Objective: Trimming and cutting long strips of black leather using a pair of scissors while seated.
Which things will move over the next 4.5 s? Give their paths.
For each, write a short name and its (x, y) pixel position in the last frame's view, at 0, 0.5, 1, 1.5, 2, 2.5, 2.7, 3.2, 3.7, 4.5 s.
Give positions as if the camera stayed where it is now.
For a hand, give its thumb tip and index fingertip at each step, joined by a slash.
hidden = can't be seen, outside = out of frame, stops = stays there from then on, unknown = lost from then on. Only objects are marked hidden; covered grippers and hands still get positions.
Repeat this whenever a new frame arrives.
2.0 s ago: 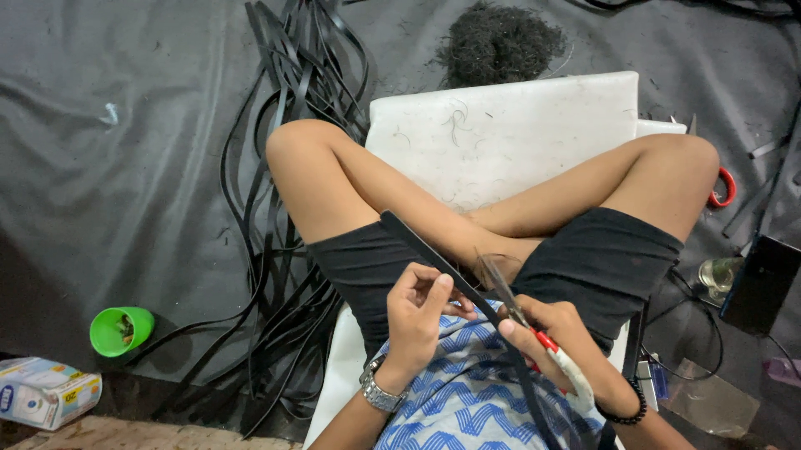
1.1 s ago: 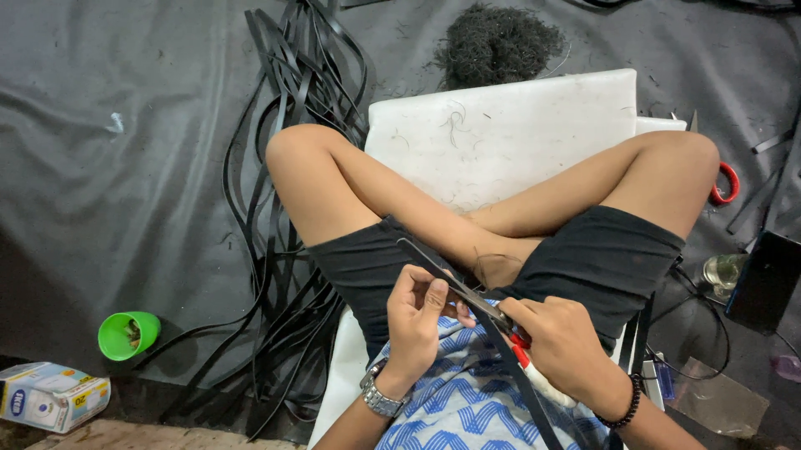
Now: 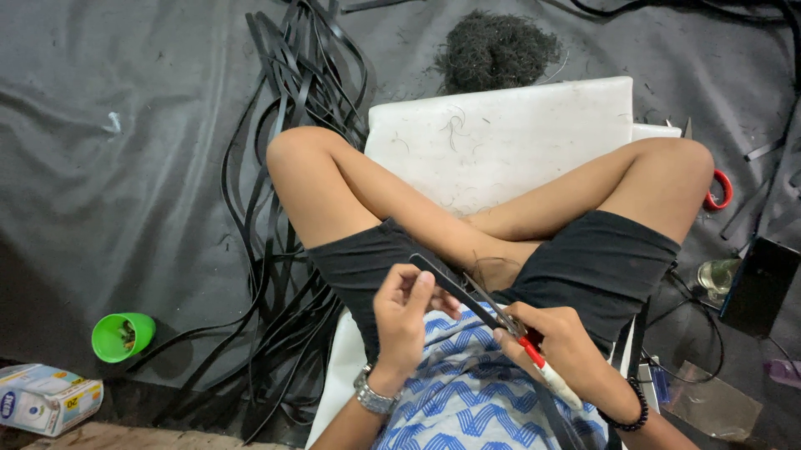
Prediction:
red and white handled scissors: (522, 341) (522, 346) (512, 340) (509, 336) (514, 338) (510, 335) (512, 335) (520, 334) (514, 331) (587, 269)
long black leather strip: (498, 330) (506, 348) (503, 354) (505, 359) (509, 360) (511, 362) (512, 361) (514, 361) (516, 364) (504, 344)
left hand: (433, 278)/(432, 285) (436, 282)/(440, 286) (443, 285)/(447, 289) (456, 294)/(456, 300) (453, 291)/(452, 297) (460, 297)/(459, 305) (459, 297)/(461, 305) (462, 299)/(463, 307) (470, 304)/(468, 311) (429, 265)/(428, 261)
right hand: (496, 333)/(509, 334) (523, 336)/(509, 327) (502, 330)/(513, 329) (509, 318)/(504, 318) (504, 327)/(510, 324) (501, 322)/(515, 324) (502, 322)/(513, 326) (524, 327)/(516, 335) (500, 322)/(507, 322) (587, 283)/(597, 254)

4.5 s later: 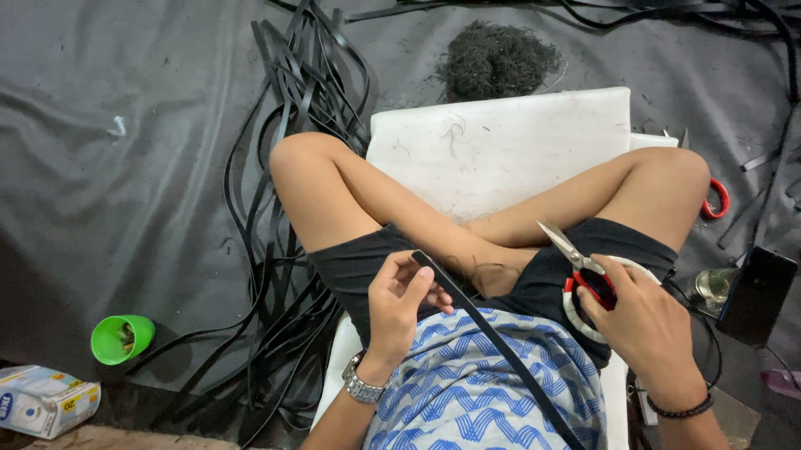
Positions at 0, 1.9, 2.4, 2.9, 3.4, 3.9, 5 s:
red and white handled scissors: (586, 275) (597, 285) (597, 285) (586, 282) (542, 339) (513, 301) (516, 338)
long black leather strip: (503, 349) (497, 357) (429, 126) (407, 139) (410, 153) (416, 160) (403, 167)
left hand: (429, 270)/(428, 266) (421, 397)/(421, 390) (453, 245)/(454, 259) (453, 259)/(448, 240) (467, 289)/(450, 273) (482, 304)/(465, 276) (457, 290)/(436, 263)

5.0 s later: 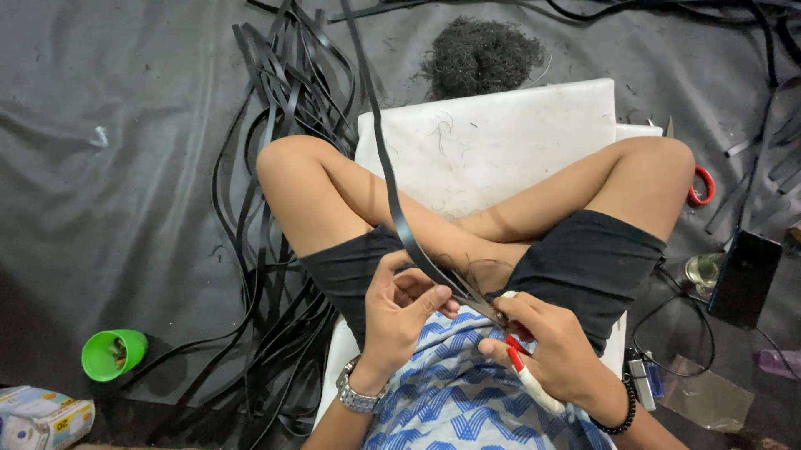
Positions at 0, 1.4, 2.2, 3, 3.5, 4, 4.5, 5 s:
red and white handled scissors: (508, 335) (508, 342) (518, 333) (519, 360) (513, 358) (534, 348) (508, 354) (508, 355)
long black leather strip: (388, 169) (392, 176) (403, 172) (393, 183) (400, 195) (383, 194) (385, 191) (372, 192)
left hand: (448, 290)/(426, 263) (455, 303)/(436, 276) (473, 313)/(454, 279) (440, 293)/(430, 277) (450, 304)/(439, 290) (438, 298)/(429, 283) (442, 299)/(431, 284) (434, 294)/(421, 275)
right hand: (481, 346)/(493, 313) (485, 336)/(505, 334) (490, 325)/(486, 316) (497, 356)/(500, 341) (519, 350)/(516, 368) (505, 352)/(511, 362) (475, 355)/(501, 358) (479, 357)/(507, 359)

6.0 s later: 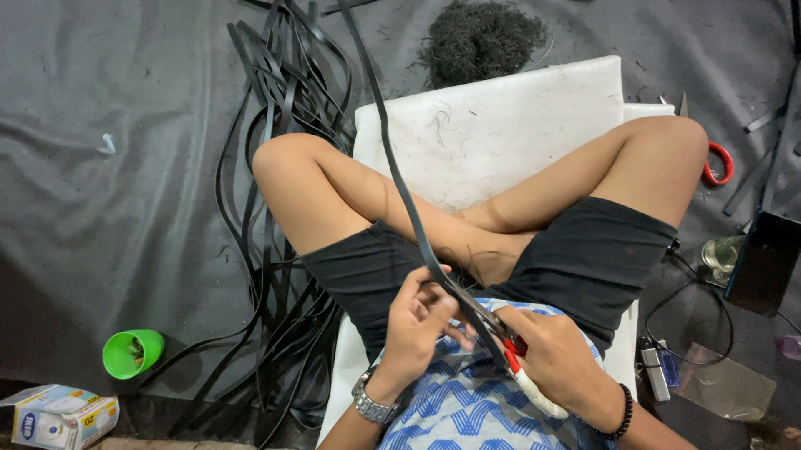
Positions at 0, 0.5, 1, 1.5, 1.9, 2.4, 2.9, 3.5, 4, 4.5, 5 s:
red and white handled scissors: (504, 340) (506, 341) (506, 340) (509, 339) (505, 337) (509, 337) (513, 338) (539, 323) (543, 315) (517, 336) (518, 332)
long black leather strip: (400, 185) (392, 191) (390, 194) (404, 199) (391, 200) (384, 205) (398, 210) (403, 213) (402, 212) (391, 222) (394, 222)
left hand: (452, 297)/(448, 272) (435, 287)/(437, 284) (434, 288)/(437, 282) (444, 294)/(445, 288) (439, 288)/(435, 293) (437, 286)/(434, 292) (446, 291)/(444, 294) (455, 292)/(451, 298) (441, 278)/(440, 278) (443, 284)/(434, 290) (447, 288)/(439, 292)
right hand: (487, 339)/(502, 334) (491, 337)/(498, 324) (495, 333)/(505, 327) (498, 330)/(506, 328) (492, 332)/(498, 321) (494, 334)/(497, 316) (501, 332)/(511, 325) (509, 314)/(516, 322) (506, 317)/(513, 324) (500, 332)/(510, 320) (512, 327)/(512, 322)

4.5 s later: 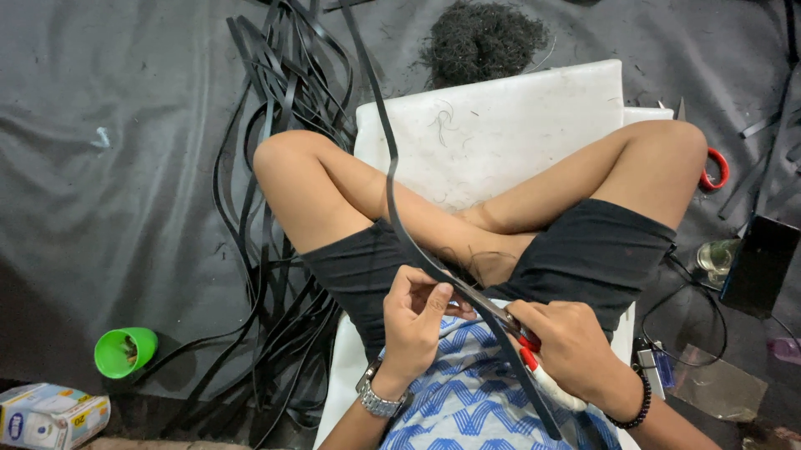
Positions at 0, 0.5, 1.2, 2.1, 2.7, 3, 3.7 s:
red and white handled scissors: (521, 337) (521, 334) (519, 333) (550, 350) (521, 336) (519, 334) (530, 328)
long black leather strip: (397, 222) (400, 222) (408, 224) (386, 227) (410, 226) stops
left hand: (449, 285)/(439, 291) (453, 289)/(444, 294) (458, 297)/(452, 299) (424, 275)/(420, 279) (451, 288)/(446, 292) (454, 293)/(449, 293) (440, 277)/(437, 280)
right hand: (504, 334)/(513, 322) (515, 329)/(515, 324) (508, 322)/(517, 325) (525, 349)/(535, 338) (530, 330)/(521, 338) (506, 328)/(516, 326) (500, 316)/(505, 320)

